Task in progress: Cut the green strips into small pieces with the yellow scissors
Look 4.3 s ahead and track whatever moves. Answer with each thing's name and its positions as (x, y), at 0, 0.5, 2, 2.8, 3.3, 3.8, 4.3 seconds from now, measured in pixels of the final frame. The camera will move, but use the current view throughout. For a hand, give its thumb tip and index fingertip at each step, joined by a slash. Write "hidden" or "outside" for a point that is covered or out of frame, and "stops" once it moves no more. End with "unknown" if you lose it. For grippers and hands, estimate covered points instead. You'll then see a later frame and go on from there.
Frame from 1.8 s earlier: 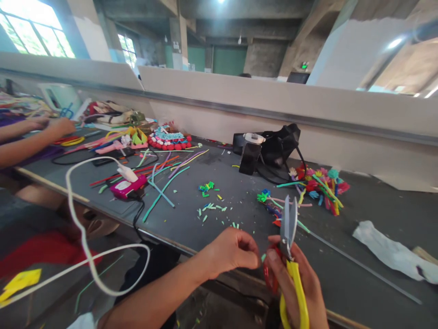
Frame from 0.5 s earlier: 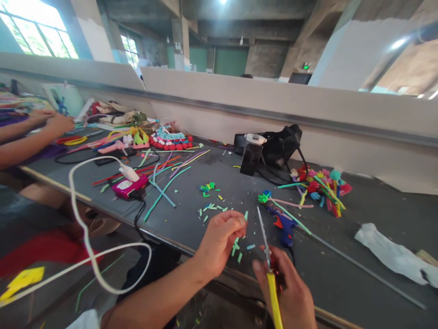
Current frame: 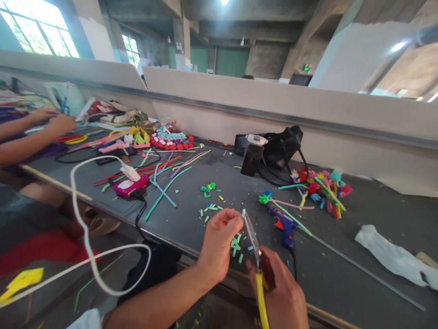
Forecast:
yellow and red handled scissors: (259, 268) (259, 268) (303, 265) (261, 270) stops
small green strip piece: (244, 214) (243, 213) (274, 264) (245, 213) stops
left hand: (245, 220)/(242, 225) (246, 219)/(244, 225) (271, 270)/(269, 271) (245, 220)/(243, 224) stops
right hand: (252, 262)/(256, 251) (252, 263)/(254, 253) (279, 253)/(284, 244) (253, 265)/(256, 253) stops

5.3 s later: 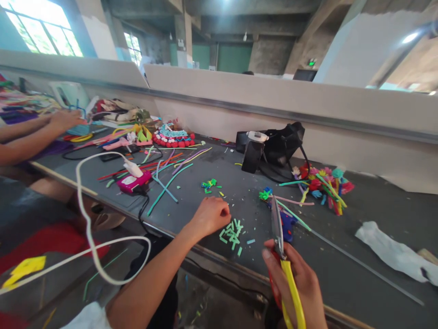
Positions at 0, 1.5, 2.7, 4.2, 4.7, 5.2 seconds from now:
yellow and red handled scissors: (283, 259) (282, 247) (294, 256) (260, 258) (287, 252) (289, 250)
small green strip piece: hidden hidden (266, 251) (243, 204) (265, 258) (257, 235)
left hand: (227, 216)/(228, 219) (262, 253)/(259, 255) (265, 251)/(262, 250) (245, 211)/(243, 214) (262, 263)/(259, 259) (262, 257)/(262, 258)
right hand: (267, 250)/(265, 246) (262, 240)/(264, 233) (270, 244)/(277, 235) (255, 254)/(254, 243) (267, 242)/(270, 234) (268, 242)/(275, 235)

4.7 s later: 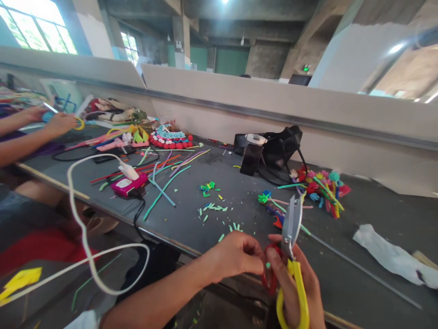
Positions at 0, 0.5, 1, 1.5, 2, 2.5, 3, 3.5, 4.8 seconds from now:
yellow and red handled scissors: (289, 259) (291, 256) (277, 263) (257, 263) (258, 264) (257, 265) (257, 268) (261, 268) (307, 267)
small green strip piece: (268, 265) (259, 241) (251, 220) (242, 210) (243, 210) (243, 210) (245, 210) (250, 212) hidden
left hand: (264, 271)/(261, 267) (264, 264)/(264, 265) (252, 227)/(251, 230) (243, 215)/(241, 218) (244, 216)/(243, 221) (244, 216)/(244, 220) (245, 216)/(244, 220) (251, 219)/(249, 222) (273, 262)/(273, 266)
right hand: (269, 249)/(271, 239) (270, 249)/(276, 240) (259, 255)/(265, 246) (252, 258)/(255, 244) (254, 263)/(255, 247) (254, 261)/(253, 246) (253, 265)/(249, 253) (257, 263)/(252, 258) (279, 250)/(289, 233)

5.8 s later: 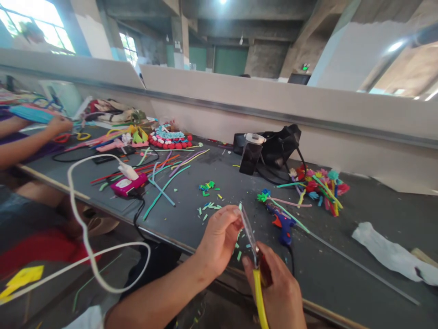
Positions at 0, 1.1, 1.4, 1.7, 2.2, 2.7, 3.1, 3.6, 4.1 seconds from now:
yellow and red handled scissors: (257, 264) (257, 265) (274, 261) (295, 260) (292, 259) (257, 263) (257, 264) (257, 265) (275, 256)
small green strip piece: (240, 207) (242, 209) (252, 221) (249, 218) (245, 213) (241, 209) (244, 209) (246, 210) hidden
left hand: (241, 212)/(240, 216) (243, 215)/(243, 220) (252, 228)/(249, 236) (263, 262)/(265, 265) (268, 263)/(265, 268) (242, 213)/(240, 217) (244, 215)/(243, 218) (245, 214)/(243, 220) (227, 212)/(228, 215)
right hand: (248, 259)/(252, 246) (252, 262)/(251, 250) (257, 253)/(259, 246) (272, 248)/(278, 238) (272, 248)/(277, 239) (248, 259)/(252, 247) (250, 259)/(252, 248) (252, 261)/(249, 254) (259, 249)/(258, 251)

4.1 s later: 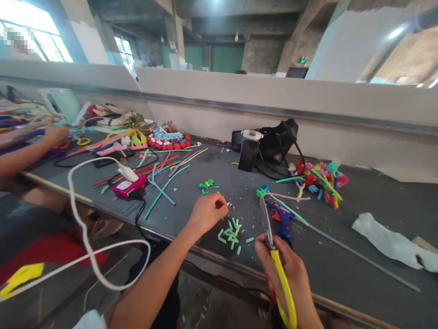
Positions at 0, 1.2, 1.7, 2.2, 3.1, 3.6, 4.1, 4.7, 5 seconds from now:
yellow and red handled scissors: (273, 249) (273, 252) (280, 248) (280, 249) (259, 257) (260, 258) (280, 248) (289, 246) (281, 250)
small green strip piece: hidden hidden hidden (263, 239) (240, 205) (240, 205) (260, 248) (259, 234) (258, 227)
left hand: (226, 208)/(227, 212) (229, 224)/(228, 231) (255, 253)/(256, 252) (259, 247)/(258, 247) (242, 213)/(240, 214) (241, 213)/(240, 215) (257, 251)/(256, 250) (267, 262)/(266, 269) (254, 233)/(253, 238)
right hand: (257, 243)/(257, 245) (256, 246)/(257, 244) (264, 242)/(266, 235) (266, 241)/(266, 235) (253, 253)/(254, 243) (254, 255)/(254, 245) (263, 241)/(264, 235) (269, 240)/(271, 235) (264, 243)/(265, 237)

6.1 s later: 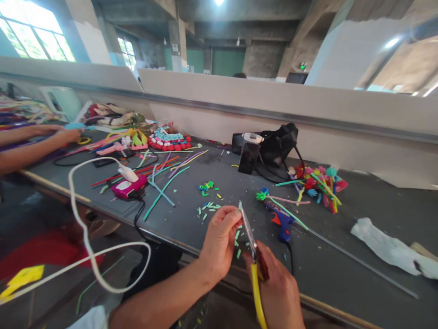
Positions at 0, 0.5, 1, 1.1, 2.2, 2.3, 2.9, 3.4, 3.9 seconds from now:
yellow and red handled scissors: (255, 260) (271, 255) (289, 251) (287, 252) (255, 260) (255, 260) (268, 257) (255, 254) (255, 253)
small green strip piece: (240, 206) (257, 229) hidden hidden (241, 206) (241, 207) (231, 202) (236, 210) (235, 210)
left hand: (241, 214)/(239, 216) (254, 237)/(253, 239) (264, 262)/(264, 263) (264, 260)/(262, 263) (241, 213)/(240, 215) (241, 213)/(240, 215) (231, 207)/(230, 209) (235, 215)/(231, 219) (233, 215)/(230, 220)

